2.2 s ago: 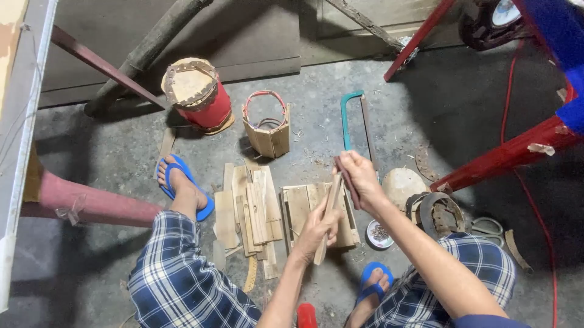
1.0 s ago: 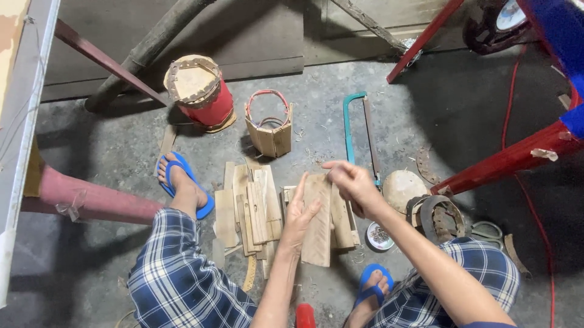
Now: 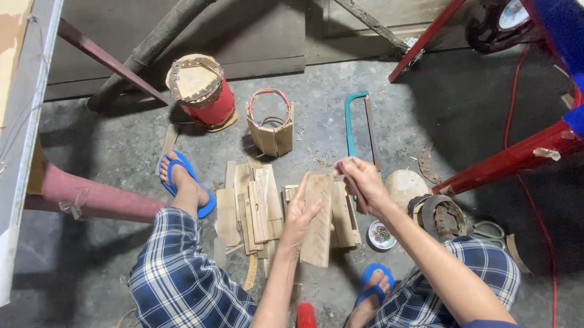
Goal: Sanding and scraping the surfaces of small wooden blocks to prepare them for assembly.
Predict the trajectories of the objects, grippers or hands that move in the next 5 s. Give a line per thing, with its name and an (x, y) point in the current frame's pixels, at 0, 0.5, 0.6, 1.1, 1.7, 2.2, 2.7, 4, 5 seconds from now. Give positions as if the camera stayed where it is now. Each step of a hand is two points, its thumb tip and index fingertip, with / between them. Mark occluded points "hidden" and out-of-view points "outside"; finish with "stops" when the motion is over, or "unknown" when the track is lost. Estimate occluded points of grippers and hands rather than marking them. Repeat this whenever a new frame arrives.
flat wooden slat: (317, 220) (316, 219) (317, 220) (313, 215) (313, 216) (310, 217) (303, 214) (299, 214) (311, 229)
folded maroon sandpaper: (355, 190) (349, 193) (335, 177) (346, 190) (337, 175) (319, 190) (320, 200) (312, 196) (316, 192)
left hand: (320, 200)/(305, 171) (315, 194)/(316, 179) (315, 195)/(313, 181) (307, 190)/(327, 195) (301, 186)/(325, 188) (320, 199)/(301, 176) (309, 199)/(281, 174) (309, 191)/(285, 173) (312, 190)/(323, 193)
right hand: (342, 160)/(337, 165) (337, 161)/(329, 159) (320, 179)/(317, 169) (337, 159)/(328, 162) (324, 178)/(338, 166) (323, 190)/(314, 171) (323, 197)/(320, 190) (321, 193)/(326, 208) (314, 199)/(309, 185)

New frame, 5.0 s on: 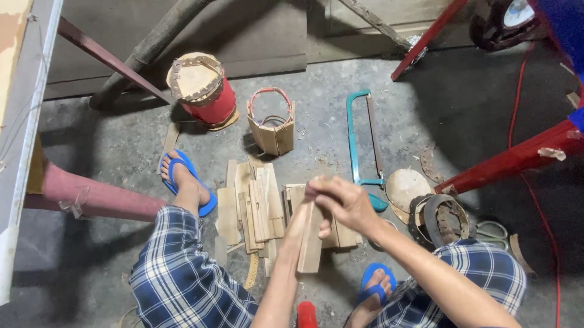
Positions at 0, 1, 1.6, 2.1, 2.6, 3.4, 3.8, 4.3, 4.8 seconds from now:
folded maroon sandpaper: (317, 191) (323, 190) (335, 172) (341, 162) (337, 168) (336, 170) (329, 176) (322, 189) (327, 177)
left hand: (313, 189)/(324, 193) (313, 194)/(322, 190) (309, 190)/(316, 179) (313, 190)/(319, 175) (311, 190)/(314, 176) (302, 185)/(308, 173) (303, 183)/(321, 193) (304, 185)/(330, 193) (305, 191)/(324, 195)
right hand: (315, 198)/(310, 185) (318, 195)/(312, 180) (327, 177)/(323, 159) (333, 168)/(331, 151) (330, 175)/(327, 160) (327, 177)/(326, 159) (327, 182)/(319, 168) (325, 186)/(314, 181) (328, 184)/(321, 169)

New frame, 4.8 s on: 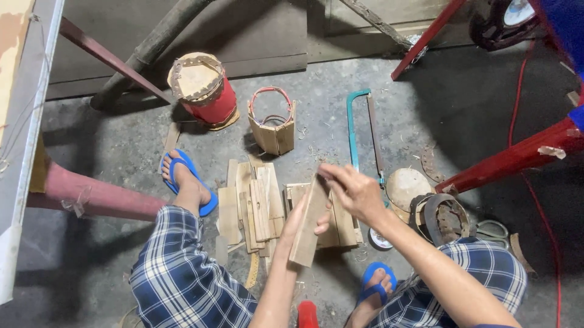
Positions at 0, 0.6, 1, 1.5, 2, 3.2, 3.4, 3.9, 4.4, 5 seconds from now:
folded maroon sandpaper: (328, 175) (319, 188) (336, 167) (327, 182) (327, 183) (309, 207) (312, 203) (343, 156) (332, 173) (325, 173)
left hand: (306, 189)/(326, 193) (307, 194)/(324, 192) (309, 187)/(332, 197) (308, 187)/(324, 185) (314, 187)/(312, 174) (297, 187)/(286, 169) (295, 188)/(286, 172) (305, 190)/(301, 172) (304, 185)/(325, 197) (301, 186)/(324, 200)
right hand: (329, 182)/(323, 167) (325, 190)/(317, 184) (339, 171)/(333, 159) (335, 184)/(324, 175) (332, 186)/(320, 178) (320, 209)/(317, 210) (316, 207)/(315, 205) (341, 162)/(337, 153) (330, 175)/(324, 165) (326, 180)/(320, 171)

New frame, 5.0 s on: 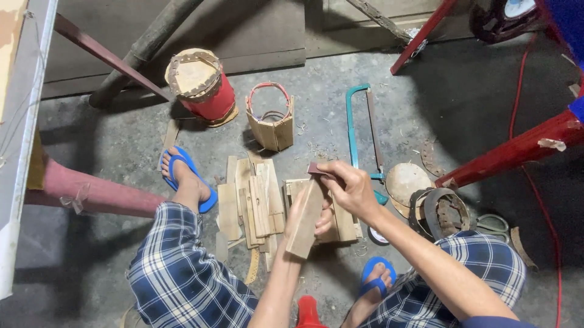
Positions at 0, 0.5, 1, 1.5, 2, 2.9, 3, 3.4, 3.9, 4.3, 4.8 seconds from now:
right hand: (323, 177)/(317, 169) (320, 176)/(314, 168) (318, 176)/(312, 170) (322, 176)/(315, 167) (322, 171)/(318, 162) (321, 179)/(317, 171) (322, 171)/(319, 162) (328, 165)/(322, 156) (318, 183)/(315, 171) stops

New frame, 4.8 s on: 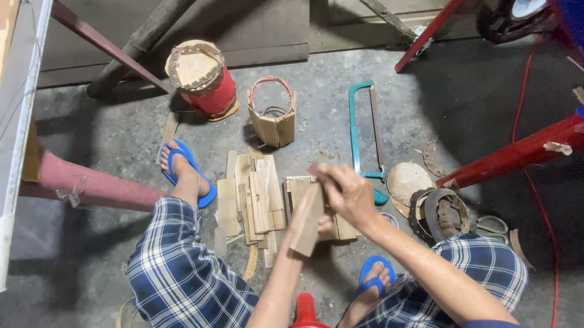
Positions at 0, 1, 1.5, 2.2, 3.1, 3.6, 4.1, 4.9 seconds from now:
flat wooden slat: (308, 216) (302, 214) (306, 217) (303, 212) (305, 212) (310, 213) (323, 222) (329, 218)
folded maroon sandpaper: (321, 174) (315, 173) (317, 169) (316, 173) (351, 146) (334, 165) (330, 169) (342, 163)
left hand: (306, 184)/(327, 190) (301, 181)/(324, 183) (305, 182)/(326, 191) (302, 183)/(325, 188) (299, 176)/(330, 190) (297, 178)/(331, 176) (301, 178)/(319, 171) (332, 199)/(332, 176)
right hand: (322, 176)/(318, 171) (326, 184)/(316, 166) (328, 177)/(317, 161) (330, 183)/(317, 165) (356, 157)/(346, 139) (327, 181)/(325, 159) (323, 188)/(321, 166) (340, 181)/(331, 161)

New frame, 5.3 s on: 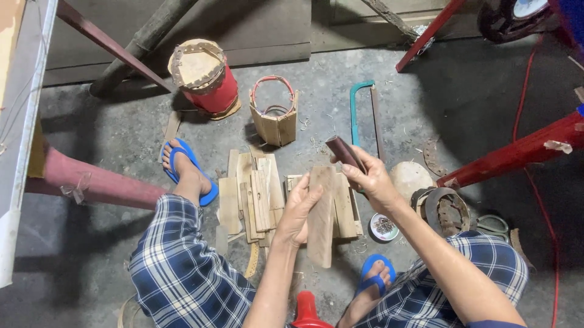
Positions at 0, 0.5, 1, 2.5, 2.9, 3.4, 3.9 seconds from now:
folded maroon sandpaper: (346, 156) (329, 168) (316, 171) (311, 175) (312, 171) (310, 175) (312, 175)
left hand: (323, 186)/(322, 169) (317, 177)/(298, 156) (311, 180)/(299, 161) (308, 183)/(297, 158) (319, 184)/(307, 158) (306, 183)/(297, 159) (307, 182)/(297, 158)
right hand: (341, 165)/(336, 147) (337, 180)/(320, 154) (332, 186)/(315, 164) (329, 182)/(310, 168) (331, 181)/(314, 164) (329, 187)/(311, 170) (332, 184)/(312, 170)

